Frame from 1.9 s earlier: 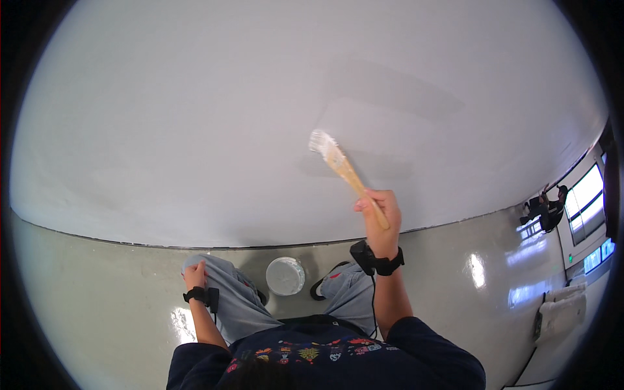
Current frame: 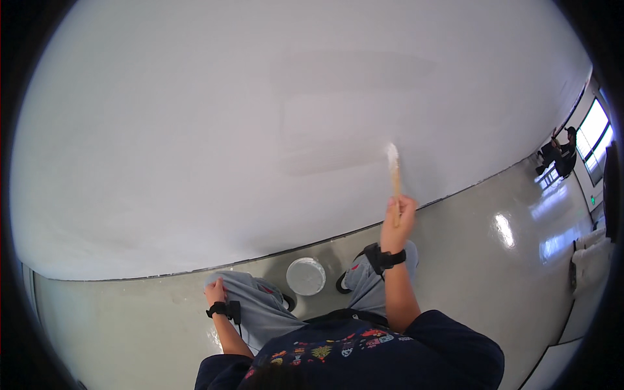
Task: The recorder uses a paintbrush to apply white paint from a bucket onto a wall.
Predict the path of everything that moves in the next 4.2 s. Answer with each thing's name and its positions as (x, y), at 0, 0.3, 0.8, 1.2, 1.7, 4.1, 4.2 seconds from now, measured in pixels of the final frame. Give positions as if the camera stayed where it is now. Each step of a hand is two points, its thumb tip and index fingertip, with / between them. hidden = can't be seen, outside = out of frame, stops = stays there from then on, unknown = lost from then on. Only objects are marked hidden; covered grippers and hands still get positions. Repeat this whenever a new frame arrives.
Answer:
wooden-handled paintbrush: (395, 178) (301, 227) (465, 195) (494, 263) (469, 236) (352, 177) (358, 166)
left hand: (219, 275)/(224, 287) (218, 276)/(223, 288) (246, 364)/(246, 362) (288, 359)/(288, 359) (313, 369)/(313, 370) (230, 272)/(218, 265) (230, 273)/(216, 266)
right hand: (386, 200)/(391, 197) (319, 238)/(319, 233) (472, 216)/(474, 211) (507, 275)/(509, 269) (503, 266)/(509, 248) (364, 203)/(365, 197) (375, 194)/(376, 189)

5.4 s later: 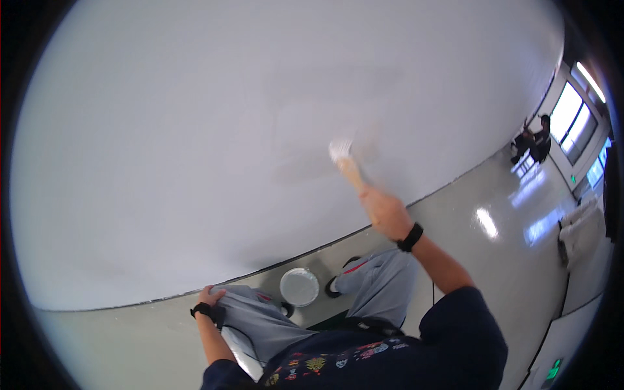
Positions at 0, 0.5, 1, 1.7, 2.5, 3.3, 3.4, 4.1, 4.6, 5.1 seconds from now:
wooden-handled paintbrush: (353, 175) (411, 127) (404, 135) (419, 128) (450, 124) (402, 172) (413, 150) (423, 141) (400, 156) (398, 167)
left hand: (226, 290)/(212, 285) (234, 296)/(212, 295) (231, 304)/(202, 299) (231, 309)/(197, 299) stops
right hand: (372, 199)/(368, 192) (418, 156)/(419, 153) (419, 156)/(418, 154) (434, 149)/(435, 145) (449, 149)/(450, 143) (414, 173)/(410, 170) (429, 154)/(425, 149) (428, 155)/(423, 147) (411, 170)/(407, 162) (411, 182)/(407, 175)

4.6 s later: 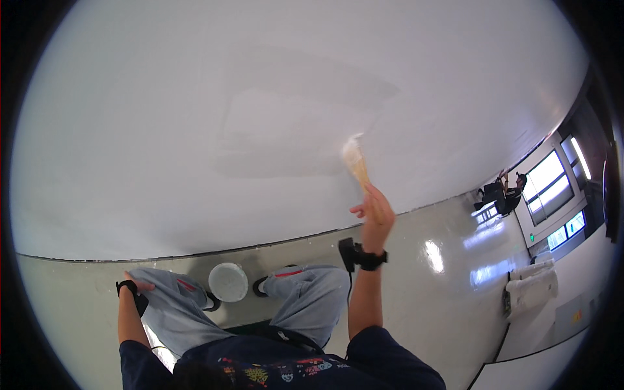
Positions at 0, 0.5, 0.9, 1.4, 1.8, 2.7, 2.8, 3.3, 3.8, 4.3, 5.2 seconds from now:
wooden-handled paintbrush: (362, 175) (356, 187) (360, 187) (369, 188) (237, 211) (230, 206) (207, 215) (304, 197) (305, 201) (281, 199) (270, 196)
right hand: (370, 193)/(368, 184) (366, 207)/(364, 198) (367, 216)/(366, 206) (366, 209)/(365, 200) (260, 231)/(254, 224) (247, 238)/(250, 222) (233, 243)/(233, 226) (294, 226)/(305, 212) (303, 227)/(310, 212) (272, 228)/(286, 214) (260, 225)/(273, 212)

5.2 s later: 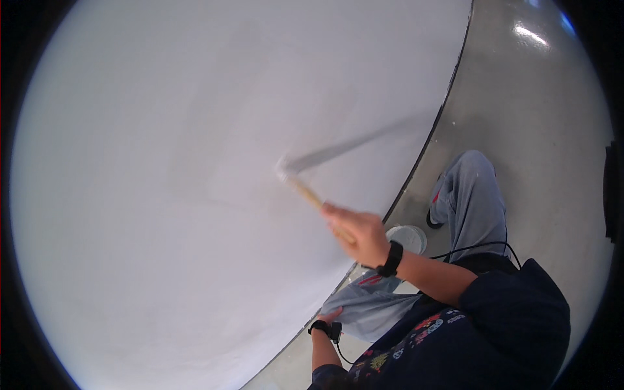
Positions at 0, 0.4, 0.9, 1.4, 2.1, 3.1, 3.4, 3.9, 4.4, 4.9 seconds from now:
wooden-handled paintbrush: (313, 198) (342, 171) (308, 236) (395, 108) (336, 186) (370, 138) (346, 150) (403, 96) (302, 227) (302, 215)
right hand: (333, 223)/(327, 207) (365, 183)/(359, 169) (335, 245)/(328, 233) (411, 133)/(411, 121) (358, 193)/(359, 187) (389, 155)/(385, 140) (367, 172)/(359, 153) (404, 126)/(401, 113) (331, 237)/(321, 227) (330, 234)/(321, 219)

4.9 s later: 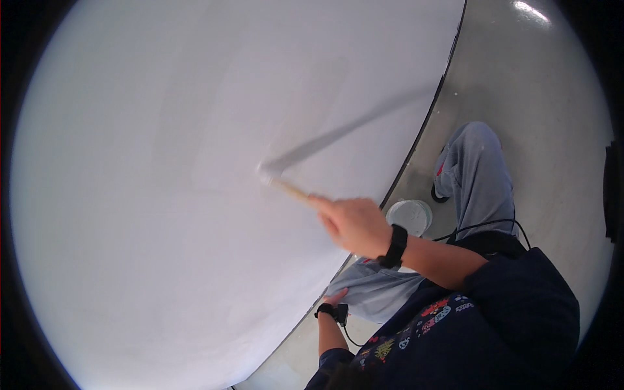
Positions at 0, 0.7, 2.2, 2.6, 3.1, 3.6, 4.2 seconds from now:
wooden-handled paintbrush: (298, 194) (310, 182) (336, 138) (362, 135) (366, 126) (379, 112) (391, 90)
right hand: (329, 213)/(318, 197) (340, 205)/(328, 191) (358, 154)/(370, 173) (378, 150)/(393, 170) (383, 132)/(399, 154) (394, 123)/(409, 143) (404, 97)/(416, 119)

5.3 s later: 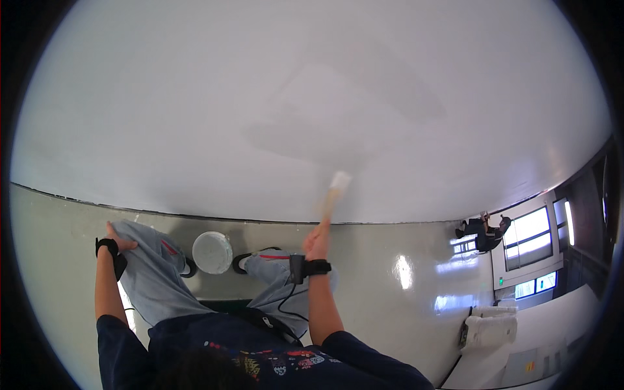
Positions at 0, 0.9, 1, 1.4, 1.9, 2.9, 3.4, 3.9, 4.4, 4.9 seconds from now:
wooden-handled paintbrush: (331, 203) (373, 189) (329, 178) (318, 197) (271, 217) (284, 148) (264, 181) (313, 208) (317, 182) (313, 178)
right hand: (332, 218)/(318, 233) (364, 198)/(344, 210) (332, 195)/(317, 210) (315, 219)/(298, 232) (276, 226)/(265, 242) (288, 180)/(269, 195) (262, 205)/(251, 224) (308, 225)/(300, 231) (310, 208)/(321, 203) (321, 211)/(325, 204)

